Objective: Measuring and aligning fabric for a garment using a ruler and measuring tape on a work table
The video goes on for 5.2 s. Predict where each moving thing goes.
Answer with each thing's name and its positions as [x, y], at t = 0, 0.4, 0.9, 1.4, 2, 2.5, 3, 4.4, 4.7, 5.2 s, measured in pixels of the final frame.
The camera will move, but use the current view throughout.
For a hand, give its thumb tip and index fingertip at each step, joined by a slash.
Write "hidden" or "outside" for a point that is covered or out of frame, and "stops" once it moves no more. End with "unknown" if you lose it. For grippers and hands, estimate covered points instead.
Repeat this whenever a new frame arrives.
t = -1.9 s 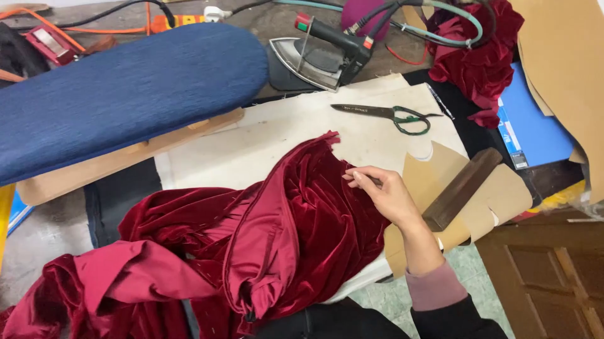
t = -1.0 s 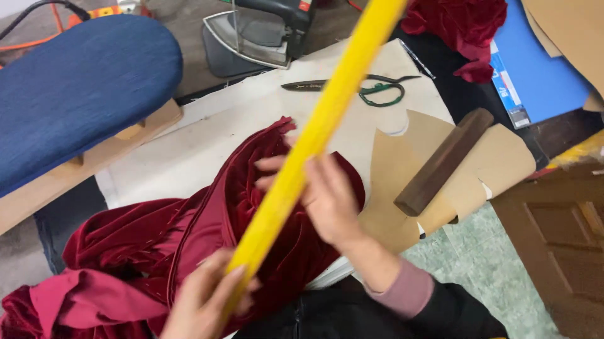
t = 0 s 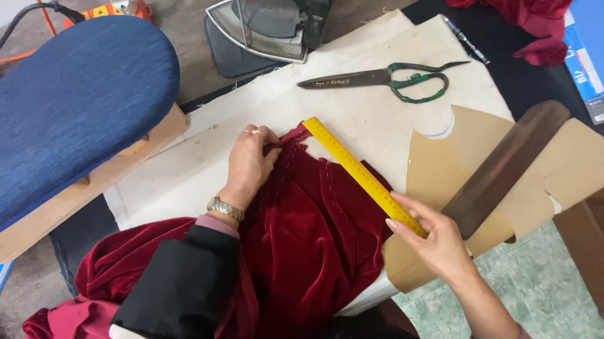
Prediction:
yellow ruler: [396, 211] [387, 208] [381, 207] [381, 205] [381, 204] stops
left hand: [278, 153]/[275, 144] [283, 150]/[276, 144] [281, 143]/[277, 144] [276, 150]/[273, 144] [282, 149]/[280, 140] [274, 148]/[282, 146] [288, 160]/[281, 150] [282, 151]/[282, 144] [281, 145]/[279, 140] [281, 151]/[278, 147]
right hand: [391, 225]/[392, 194] [384, 223]/[384, 196] [379, 222]/[381, 196] [375, 216]/[376, 188] stops

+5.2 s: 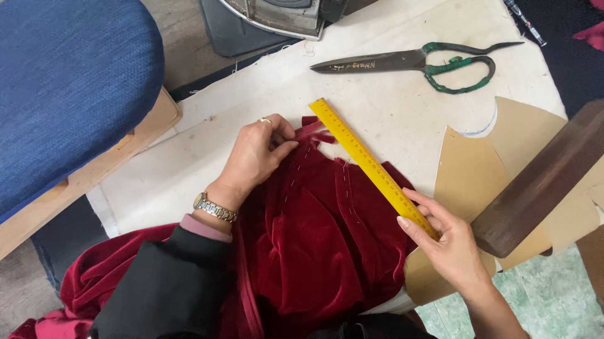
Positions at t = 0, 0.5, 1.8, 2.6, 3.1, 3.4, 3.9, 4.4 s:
yellow ruler: [407, 207] [406, 208] [404, 231] [402, 229] [398, 227] [401, 229] [442, 230] [464, 202]
red velvet garment with zipper: [291, 247] [292, 247] [290, 247] [290, 246] [289, 247] [287, 248] [281, 246] [273, 246]
right hand: [403, 223]/[403, 192] [403, 223]/[404, 192] [402, 248]/[397, 214] [399, 244]/[393, 211] [395, 239]/[386, 207] [393, 237]/[384, 208] [400, 223]/[389, 201] [409, 201]/[401, 180]

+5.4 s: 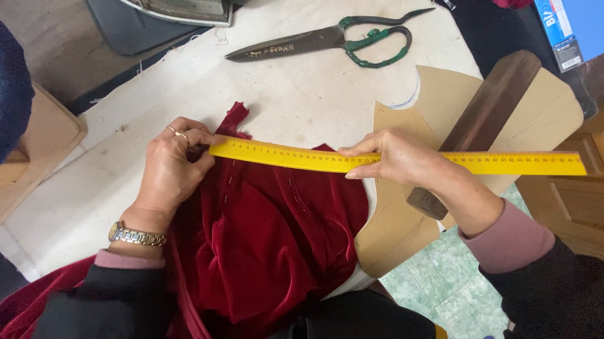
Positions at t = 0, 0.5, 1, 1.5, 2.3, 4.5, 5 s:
yellow ruler: [396, 164] [398, 166] [400, 169] [248, 145] outside hidden hidden
red velvet garment with zipper: [231, 250] [232, 254] [217, 277] outside stops
left hand: [210, 155]/[221, 142] [211, 155]/[220, 142] [208, 167]/[213, 137] [129, 288]/[100, 265] outside unknown
right hand: [349, 178]/[342, 157] [349, 178]/[341, 157] [352, 183]/[342, 160] [359, 257]/[343, 231] [323, 214]/[317, 205] outside outside

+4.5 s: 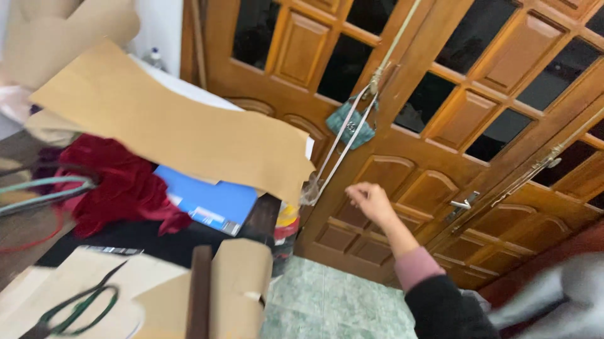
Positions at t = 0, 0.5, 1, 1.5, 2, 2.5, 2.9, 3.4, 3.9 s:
white and yellow measuring tape: [345, 146] [348, 137] [348, 113] [340, 152] [326, 214] [284, 220] [270, 236] [267, 263] [260, 262]
right hand: [348, 191]/[346, 190] [362, 120]/[360, 117] [379, 92]/[375, 96] [331, 147]/[334, 151] [321, 221]/[317, 219] [291, 217]/[277, 221] [275, 234]/[261, 229] [266, 255]/[272, 257] [253, 259]/[237, 251]

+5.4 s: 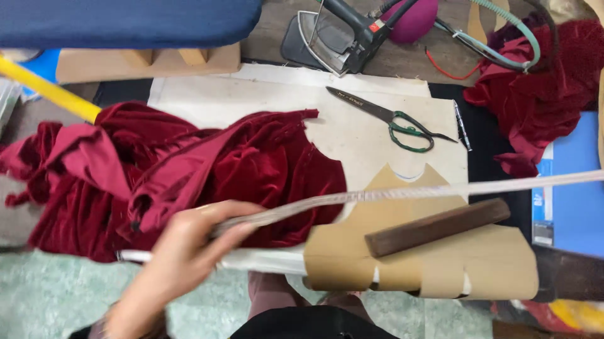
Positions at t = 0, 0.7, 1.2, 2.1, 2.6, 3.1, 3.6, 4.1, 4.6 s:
red velvet garment with zipper: [184, 179] [184, 179] [184, 179] [242, 195] stops
white and yellow measuring tape: [425, 191] [376, 174] [403, 155] [375, 151] [375, 158] stops
left hand: [253, 228]/[263, 213] [282, 139]/[286, 145] [306, 153]/[309, 149] [285, 123]/[286, 115] [291, 114]/[284, 115] [291, 119]/[293, 116] [292, 113]/[289, 104] [279, 114]/[278, 116] [296, 118]/[293, 116]
right hand: [540, 123]/[498, 63] [421, 205]/[409, 187] [295, 162]/[300, 139] [302, 126]/[297, 114] [295, 136]/[294, 123] stops

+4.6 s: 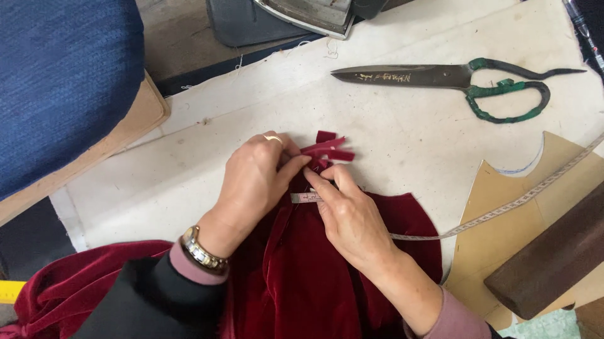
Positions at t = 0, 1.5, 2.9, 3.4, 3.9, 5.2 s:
white and yellow measuring tape: [495, 213] [499, 214] [505, 230] [495, 221] [494, 218] [490, 218]
left hand: [304, 162]/[295, 158] [301, 163]/[293, 153] [290, 155]/[295, 154] [285, 159]/[290, 155] [284, 160]/[284, 153] [295, 164]/[302, 160]
right hand: [320, 197]/[306, 176] [320, 203]/[307, 181] [320, 227]/[310, 196] [325, 178]/[321, 155] [315, 163]/[319, 168] [314, 169]/[316, 179]

